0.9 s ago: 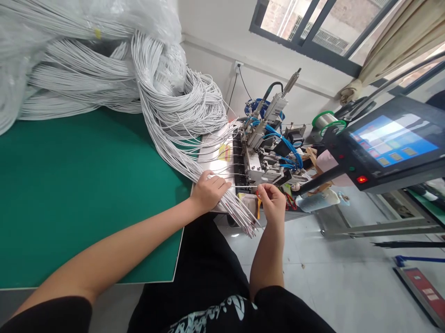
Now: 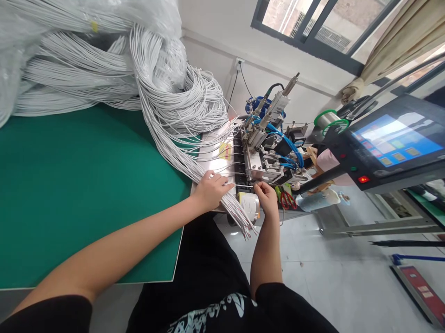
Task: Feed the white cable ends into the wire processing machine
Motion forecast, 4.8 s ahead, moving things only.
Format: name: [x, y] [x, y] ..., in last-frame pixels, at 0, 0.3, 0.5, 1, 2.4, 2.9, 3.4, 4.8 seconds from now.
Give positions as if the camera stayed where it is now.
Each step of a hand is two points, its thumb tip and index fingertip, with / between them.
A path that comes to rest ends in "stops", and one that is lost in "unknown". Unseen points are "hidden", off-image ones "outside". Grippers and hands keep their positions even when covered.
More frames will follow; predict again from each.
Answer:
white cable: hidden hidden hidden hidden [245, 188] [245, 188] [243, 186] [239, 175]
right hand: [255, 186]/[256, 192] [254, 187]/[256, 192] [254, 187]/[255, 192] [261, 191]/[259, 198] [258, 185]/[257, 189] [258, 185]/[257, 190] [256, 186]/[256, 192] [258, 198]/[255, 197]

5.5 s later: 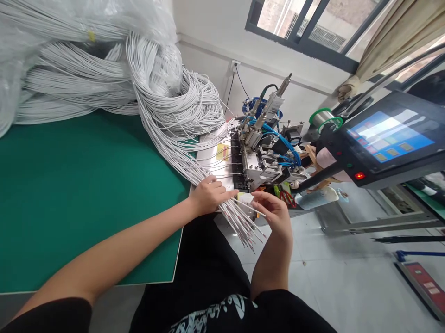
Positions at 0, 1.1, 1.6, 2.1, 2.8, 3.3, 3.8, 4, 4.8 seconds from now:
white cable: [249, 206] [246, 192] [242, 186] [240, 186] [237, 180] hidden hidden hidden hidden
white cable: hidden hidden hidden hidden hidden [239, 202] [242, 190] stops
left hand: [228, 195]/[237, 190] [229, 193]/[234, 190] [224, 192]/[233, 187] [223, 192]/[230, 186] [218, 192]/[227, 186] [226, 191]/[235, 187] [228, 189]/[233, 188] [227, 191]/[233, 192] [223, 189]/[234, 188]
right hand: [254, 203]/[252, 195] [258, 190]/[255, 190] [253, 185]/[253, 191] [252, 185]/[253, 191] [261, 190]/[261, 198] [250, 208]/[246, 200] [253, 189]/[252, 187] [254, 189]/[249, 187] [254, 188]/[253, 193]

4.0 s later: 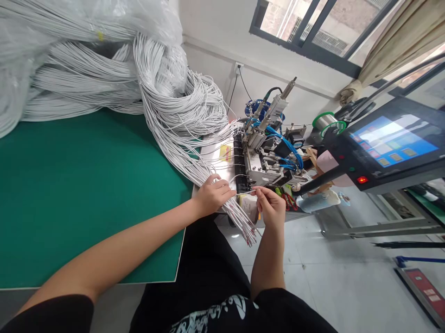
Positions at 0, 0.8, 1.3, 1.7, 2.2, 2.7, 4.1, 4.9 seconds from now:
white cable: [245, 192] [246, 191] [244, 190] [244, 187] [243, 187] [239, 180] hidden hidden
left hand: [230, 192]/[236, 193] [226, 190]/[236, 189] [224, 190]/[235, 189] [224, 188]/[233, 186] [223, 188]/[232, 185] [218, 188]/[230, 185] [234, 200]/[235, 191] [226, 192]/[233, 187]
right hand: [257, 191]/[252, 189] [257, 189]/[256, 194] [255, 188]/[256, 194] [254, 186]/[257, 193] [255, 187]/[256, 193] [265, 192]/[263, 200] [266, 190]/[260, 191] [254, 186]/[256, 193]

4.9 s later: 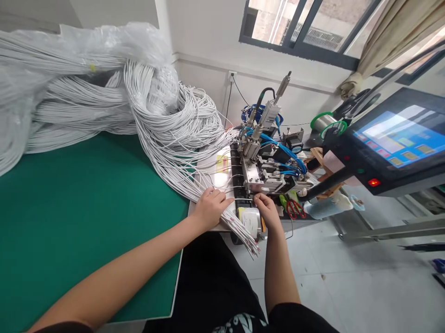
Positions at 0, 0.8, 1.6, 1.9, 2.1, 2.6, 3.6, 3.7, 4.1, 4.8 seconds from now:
bundle of white cables: [168, 175] [166, 172] [165, 172] [167, 169] [168, 169] [165, 163] stops
white cable: hidden hidden hidden [245, 226] [255, 216] [248, 203] [245, 204] [246, 202] [243, 198] [242, 197]
left hand: [224, 207]/[232, 200] [218, 207]/[230, 201] [224, 206]/[231, 202] [222, 207]/[233, 204] [228, 212]/[242, 206] [230, 205]/[236, 202] [229, 207]/[236, 206] [230, 207]/[237, 205] [227, 205]/[236, 201] [225, 207]/[233, 203]
right hand: [254, 197]/[256, 205] [259, 205]/[259, 213] [259, 241]/[256, 240] [255, 228]/[253, 233] [261, 215]/[259, 220] [267, 202]/[265, 207] [259, 202]/[256, 203] [257, 202]/[257, 204] [255, 198]/[256, 204] [259, 201]/[259, 210]

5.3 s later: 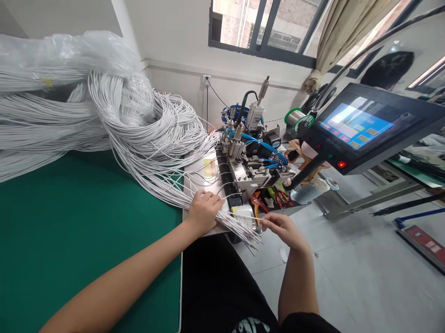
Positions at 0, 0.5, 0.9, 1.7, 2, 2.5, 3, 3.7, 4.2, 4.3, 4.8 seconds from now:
white cable: [245, 216] [245, 206] [242, 204] [234, 198] [234, 199] [233, 200] hidden hidden hidden hidden hidden
white cable: hidden hidden hidden hidden hidden hidden [247, 227] [241, 210] [238, 205] [238, 205] [235, 200]
left hand: [217, 209]/[225, 202] [226, 218]/[237, 211] [226, 216]/[232, 205] [219, 212]/[225, 202] [218, 211]/[225, 202] [218, 212]/[225, 203] [217, 211]/[224, 202] [227, 218]/[230, 213] [223, 214]/[220, 216] [222, 214]/[219, 215] [219, 213]/[226, 204]
right hand: [262, 221]/[262, 229] [260, 199]/[257, 200] [256, 196]/[251, 198] [245, 196]/[249, 202] [247, 196]/[249, 204] [262, 214]/[263, 223] [260, 235]/[263, 241] [257, 197]/[255, 200] [254, 196]/[250, 197] [253, 196]/[249, 198] [247, 196]/[248, 201]

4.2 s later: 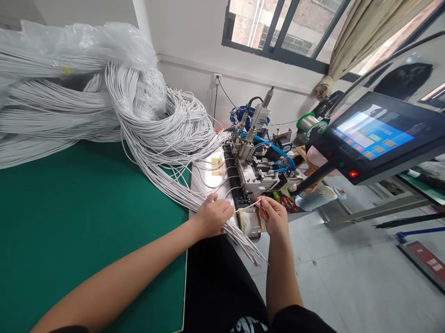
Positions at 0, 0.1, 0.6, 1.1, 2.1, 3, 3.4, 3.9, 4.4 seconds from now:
white cable: hidden hidden hidden hidden [251, 233] [250, 214] [247, 204] [240, 200] [240, 200]
left hand: [230, 215]/[226, 217] [228, 215]/[225, 216] [225, 214]/[233, 205] [225, 212]/[231, 204] [227, 212]/[232, 205] [232, 219]/[235, 216] [231, 219]/[238, 205] [224, 214]/[231, 202] [223, 214]/[231, 202]
right hand: [262, 199]/[257, 199] [261, 199]/[256, 201] [254, 199]/[254, 204] [251, 197]/[256, 205] [266, 244]/[266, 249] [266, 201]/[263, 207] [258, 199]/[257, 203] [252, 197]/[255, 204] [252, 199]/[255, 205]

